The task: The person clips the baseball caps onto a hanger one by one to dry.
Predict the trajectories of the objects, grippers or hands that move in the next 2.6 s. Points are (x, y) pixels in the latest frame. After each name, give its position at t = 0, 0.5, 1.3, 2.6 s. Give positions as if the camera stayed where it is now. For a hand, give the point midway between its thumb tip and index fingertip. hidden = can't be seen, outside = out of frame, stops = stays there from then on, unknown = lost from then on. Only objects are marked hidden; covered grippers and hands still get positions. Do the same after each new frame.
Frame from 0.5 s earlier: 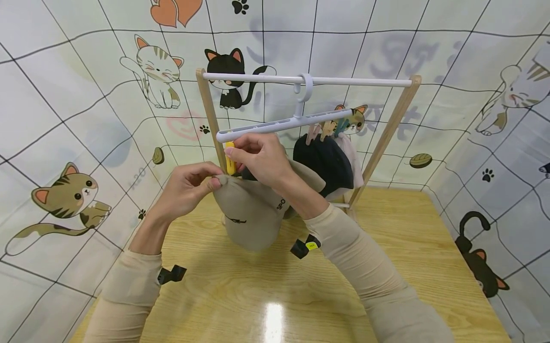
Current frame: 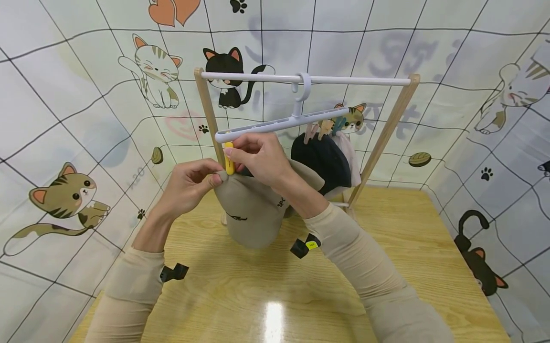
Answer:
beige baseball cap with black logo: (250, 209) (250, 207) (249, 205) (247, 197)
left hand: (227, 177) (227, 172) (227, 168) (227, 160)

